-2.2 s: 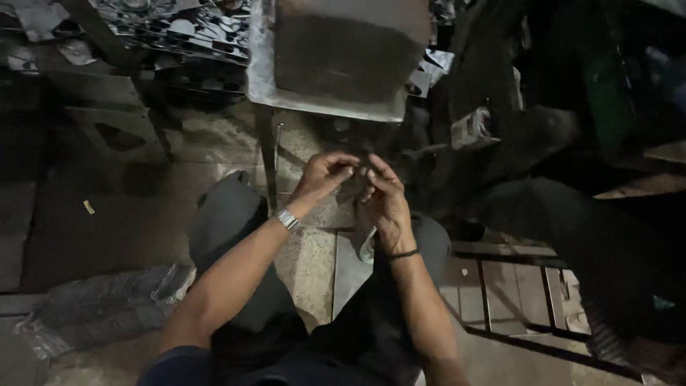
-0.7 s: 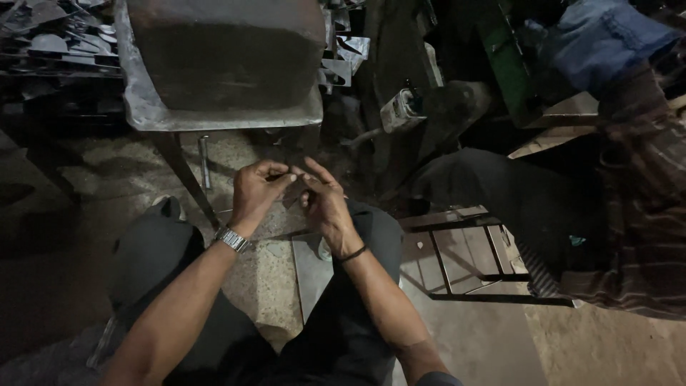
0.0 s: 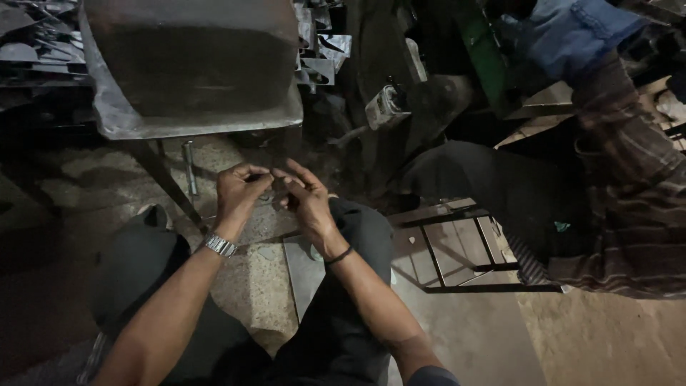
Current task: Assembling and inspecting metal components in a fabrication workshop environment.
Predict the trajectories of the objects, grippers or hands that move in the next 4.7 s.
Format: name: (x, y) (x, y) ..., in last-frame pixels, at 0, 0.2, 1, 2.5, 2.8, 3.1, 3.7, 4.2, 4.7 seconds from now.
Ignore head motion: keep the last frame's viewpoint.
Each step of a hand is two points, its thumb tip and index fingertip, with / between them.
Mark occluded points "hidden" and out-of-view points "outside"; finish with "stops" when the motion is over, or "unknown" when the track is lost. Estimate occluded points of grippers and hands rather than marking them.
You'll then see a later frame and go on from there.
right hand: (288, 179)/(288, 160) (287, 180)/(287, 161) (286, 183)/(285, 165) (306, 172)/(289, 164) (308, 171)/(289, 163) (306, 171)/(288, 163) (289, 181)/(282, 162) (289, 185)/(283, 165) (285, 187)/(285, 164)

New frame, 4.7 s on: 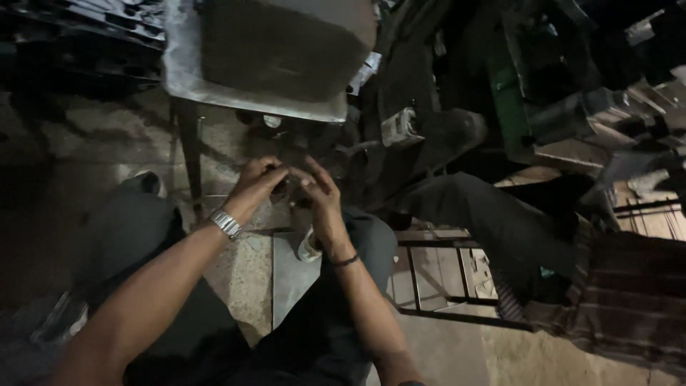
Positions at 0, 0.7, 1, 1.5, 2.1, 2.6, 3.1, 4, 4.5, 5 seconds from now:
left hand: (285, 170)/(282, 175) (273, 158)/(273, 168) (275, 159)/(276, 166) (272, 163)/(274, 172) (274, 162)/(276, 167) (260, 155)/(261, 159) (247, 198)/(247, 203) (240, 209)/(235, 192) (266, 207)/(258, 179) (272, 190)/(271, 178)
right hand: (304, 180)/(307, 157) (304, 187)/(317, 161) (310, 182)/(322, 161) (320, 177)/(325, 162) (302, 182)/(306, 166) (306, 175)/(312, 159) (304, 167)/(309, 151) (289, 185)/(293, 168) (283, 189)/(285, 170) (289, 180)/(288, 166)

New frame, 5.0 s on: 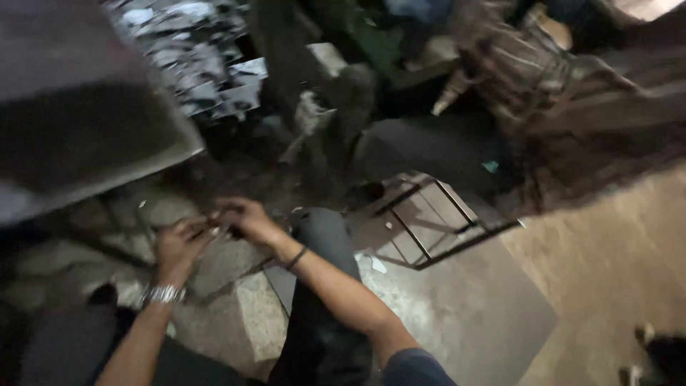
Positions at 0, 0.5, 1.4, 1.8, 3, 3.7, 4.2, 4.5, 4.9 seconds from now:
left hand: (213, 231)/(207, 221) (215, 230)/(213, 221) (213, 239)/(207, 229) (231, 261)/(228, 259) (230, 266)/(227, 265) (226, 267)/(223, 268) (231, 274)/(223, 271) (234, 272)/(224, 268) (229, 266)/(230, 250)
right hand: (219, 215)/(215, 202) (218, 226)/(217, 203) (230, 217)/(230, 191) (234, 213)/(234, 185) (230, 220)/(227, 195) (226, 223)/(225, 202) (226, 223)/(225, 201) (223, 222)/(222, 205) (222, 224)/(218, 204)

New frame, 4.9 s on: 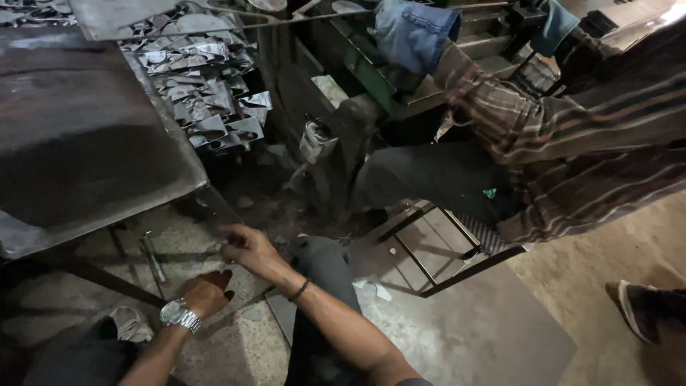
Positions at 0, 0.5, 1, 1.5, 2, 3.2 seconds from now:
right hand: (221, 250)/(218, 230) (218, 250)/(220, 231) (221, 250)/(220, 232) (222, 250)/(221, 233) (219, 252)/(218, 235) (241, 236)/(238, 214)

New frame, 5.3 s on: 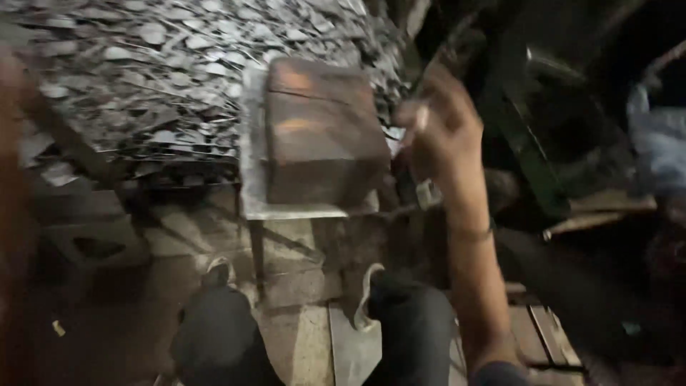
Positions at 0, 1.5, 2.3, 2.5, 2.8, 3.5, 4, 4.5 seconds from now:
left hand: (154, 257)/(135, 229) (345, 343)/(342, 323) (308, 287)/(318, 267) (307, 287)/(321, 267) (295, 288)/(312, 267) (316, 288)/(319, 275) (310, 295)/(310, 288) (308, 298)/(302, 290)
right hand: (411, 120)/(423, 89) (345, 312)/(345, 308) (313, 280)/(312, 256) (311, 280)/(310, 254) (306, 289)/(310, 258) (339, 267)/(347, 255) (341, 273)/(347, 249) (340, 274)/(346, 250)

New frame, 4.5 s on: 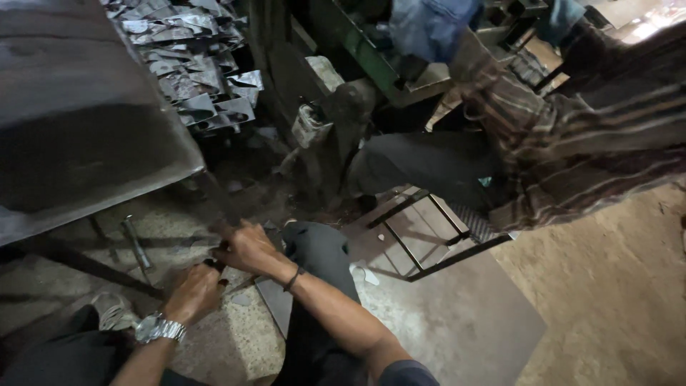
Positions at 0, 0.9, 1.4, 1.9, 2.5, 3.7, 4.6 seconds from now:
right hand: (215, 253)/(211, 225) (210, 266)/(219, 253) (210, 264)/(219, 250) (210, 264)/(212, 249) (210, 265)/(209, 248) (212, 267)/(210, 248) (213, 269)/(216, 253)

